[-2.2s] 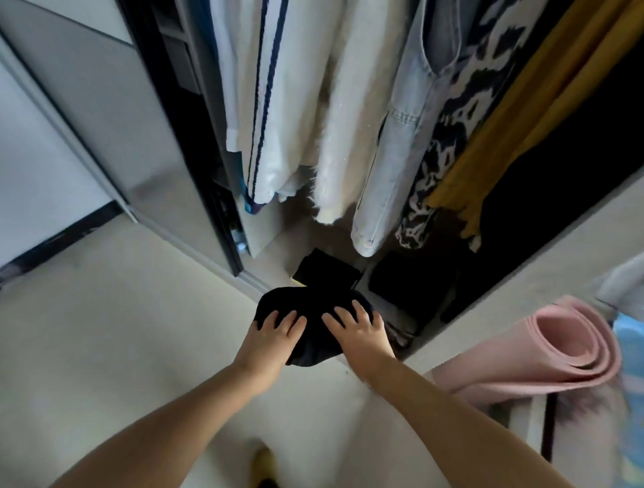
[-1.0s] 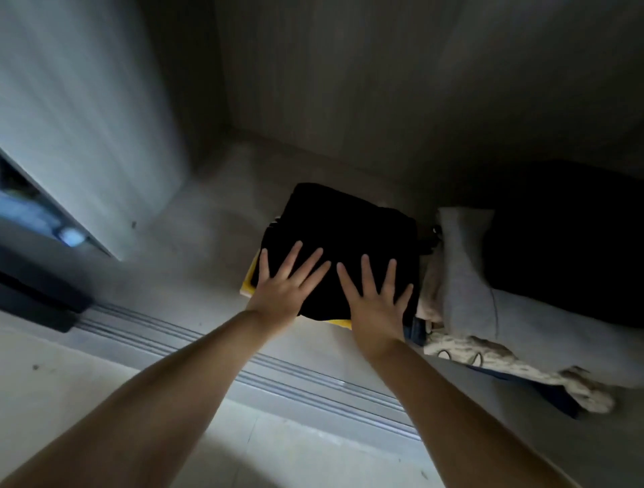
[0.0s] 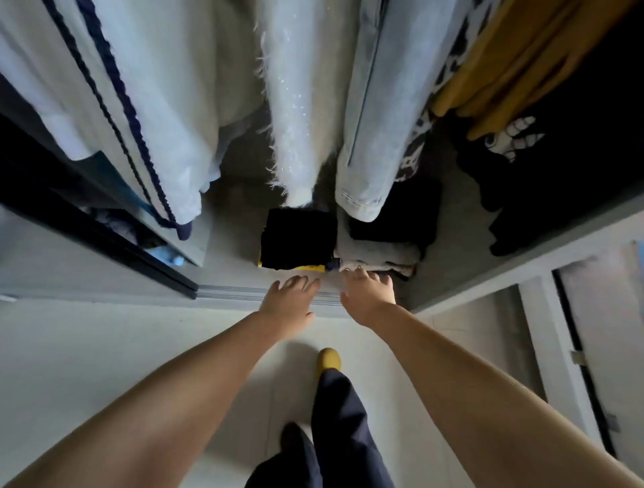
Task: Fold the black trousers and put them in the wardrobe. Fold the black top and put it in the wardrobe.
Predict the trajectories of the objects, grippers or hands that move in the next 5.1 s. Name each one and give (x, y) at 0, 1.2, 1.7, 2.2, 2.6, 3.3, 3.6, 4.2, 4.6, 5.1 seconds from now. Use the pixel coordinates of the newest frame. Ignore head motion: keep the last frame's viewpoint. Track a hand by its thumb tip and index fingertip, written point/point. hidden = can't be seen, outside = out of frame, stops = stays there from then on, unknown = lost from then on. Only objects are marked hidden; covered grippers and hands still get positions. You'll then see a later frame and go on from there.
left hand: (312, 309)/(317, 274) outside unknown
right hand: (343, 290)/(344, 270) outside unknown

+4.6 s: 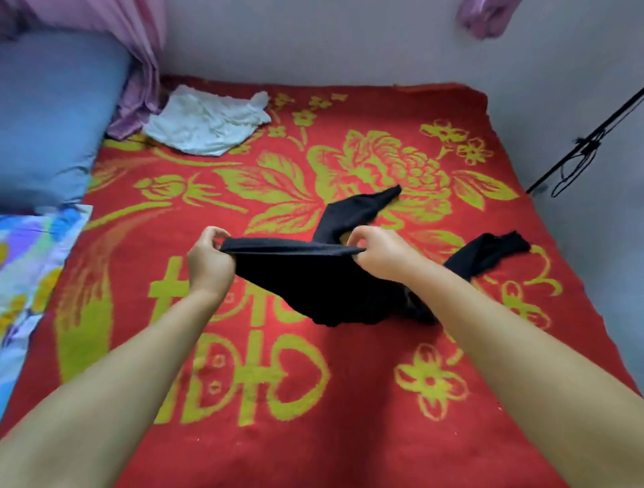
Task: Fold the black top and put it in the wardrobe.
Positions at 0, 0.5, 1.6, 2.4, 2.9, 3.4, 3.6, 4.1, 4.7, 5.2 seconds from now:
black long-sleeved top: (327, 282) (296, 195) (306, 280) (311, 328) (296, 308) (301, 315) (303, 316) (291, 304) (267, 302) (264, 311)
left hand: (225, 254)/(234, 238) (97, 115)/(123, 107) (189, 315)/(187, 333) (271, 284)/(261, 272) (222, 254)/(220, 247) (202, 288)/(200, 290) (176, 299)/(168, 300) (125, 292)/(123, 286) (149, 301)/(144, 295) (194, 308)/(182, 294)
right hand: (359, 250)/(347, 248) (516, 121)/(471, 125) (410, 298)/(415, 301) (341, 270)/(329, 254) (331, 229)/(331, 223) (393, 236)/(396, 235) (402, 245)/(422, 240) (240, 318)/(234, 298) (177, 289)/(179, 289) (189, 303)/(179, 303)

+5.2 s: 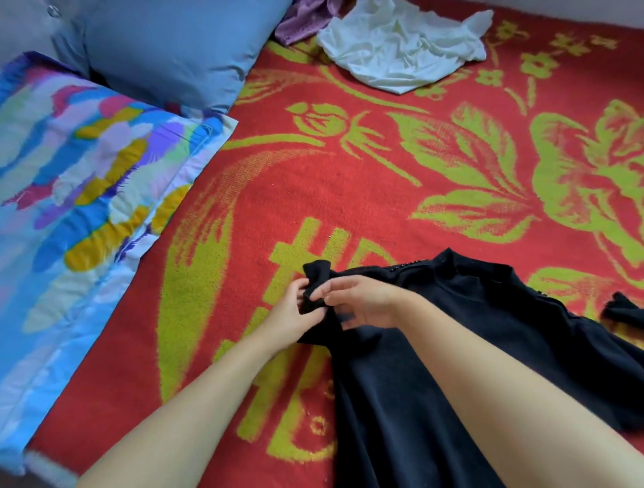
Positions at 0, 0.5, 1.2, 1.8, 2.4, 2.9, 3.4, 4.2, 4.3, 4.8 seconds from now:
black long-sleeved top: (443, 377) (458, 400) (468, 419) (462, 425) (461, 401) (489, 399) (549, 429) outside (506, 469) (462, 440)
left hand: (327, 309)/(312, 279) (326, 277)/(334, 274) (366, 318)/(397, 288) (399, 305)/(408, 270) (491, 439)/(492, 388) outside/(620, 339) outside (571, 323)/(608, 370) (541, 368)/(541, 391) (466, 484)/(466, 474)
right hand: (325, 303)/(314, 301) (396, 274)/(372, 303) (464, 428)/(460, 431) outside outside (605, 432)/(593, 402) outside outside (575, 481)/(540, 447) (603, 374)/(576, 341)

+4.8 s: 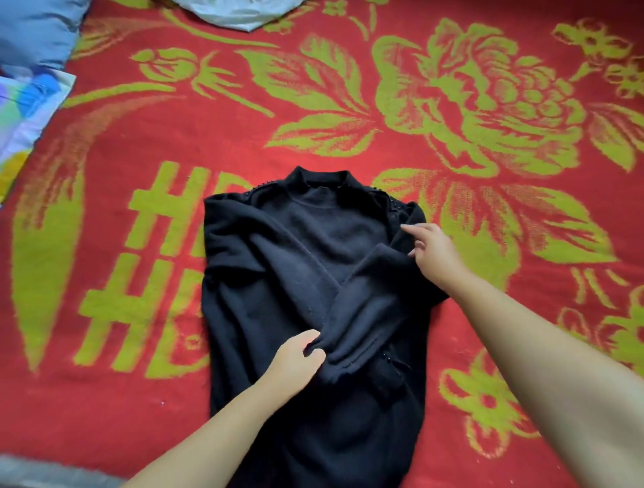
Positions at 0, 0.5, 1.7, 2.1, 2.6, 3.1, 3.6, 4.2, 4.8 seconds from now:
black long-sleeved top: (317, 322) (320, 316) (315, 317) (316, 304) (316, 287) (318, 239) (319, 247) (324, 246) (381, 239)
left hand: (317, 352)/(323, 348) (282, 379)/(271, 397) outside/(267, 425) (218, 484)/(254, 446) (237, 415)/(251, 397) (234, 183)/(232, 183) (262, 201)/(251, 202) (245, 223)/(233, 220) (425, 224)/(426, 210)
right hand: (420, 242)/(402, 223) (432, 211)/(433, 196) outside/(345, 455) (380, 438)/(360, 423) (395, 370)/(375, 363) (404, 171)/(416, 150) (396, 220)/(398, 212) (253, 287)/(260, 256) (429, 199)/(438, 201)

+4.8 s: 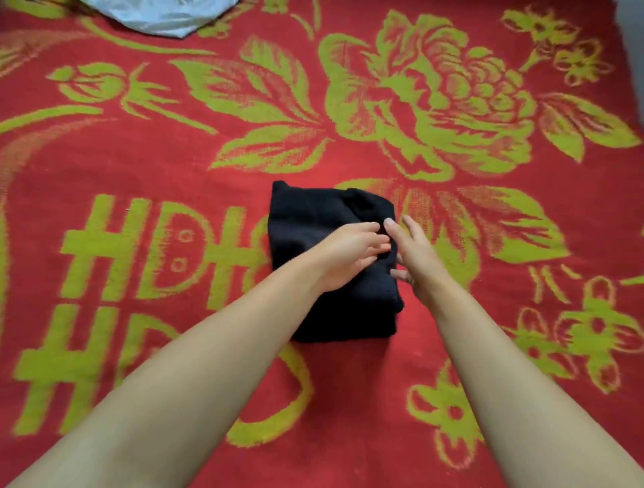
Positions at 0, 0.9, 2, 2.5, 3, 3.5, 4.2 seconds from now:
black long-sleeved top: (335, 264) (352, 260) (341, 284) (341, 327) (344, 299) (275, 358) hidden
left hand: (376, 249)/(378, 229) (367, 322)/(340, 279) (341, 305)/(328, 295) (328, 397)/(333, 342) (297, 326)/(331, 281) (214, 341)/(245, 274) unknown
right hand: (379, 220)/(392, 215) (398, 242)/(408, 217) (366, 244)/(381, 228) (368, 388)/(350, 330) (376, 338)/(361, 287) (344, 330)/(301, 271) unknown

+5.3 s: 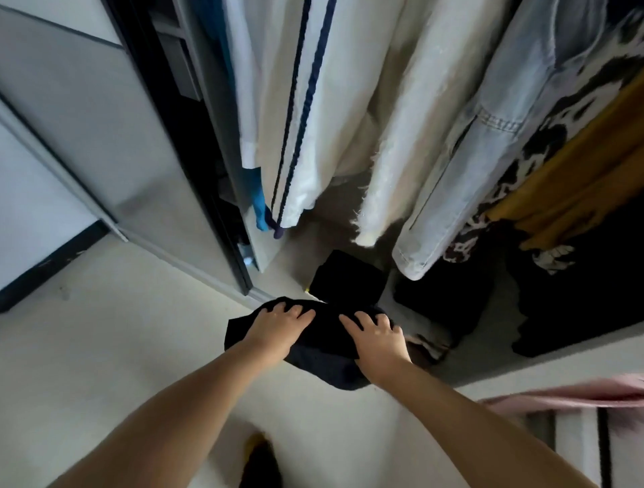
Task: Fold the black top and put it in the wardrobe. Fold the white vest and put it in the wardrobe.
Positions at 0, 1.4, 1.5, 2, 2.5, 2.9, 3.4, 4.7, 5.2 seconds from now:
black long-sleeved top: (320, 340) (347, 273) (345, 271) (345, 271) (345, 271) hidden hidden hidden hidden
left hand: (283, 336)/(310, 303) (331, 292)/(347, 276) (329, 292)/(345, 276) (328, 297)/(346, 286) (417, 346)/(443, 340) outside unknown
right hand: (356, 355)/(345, 309) (360, 302)/(361, 277) (358, 301)/(360, 279) (364, 310)/(368, 294) (489, 412)/(491, 411) outside unknown

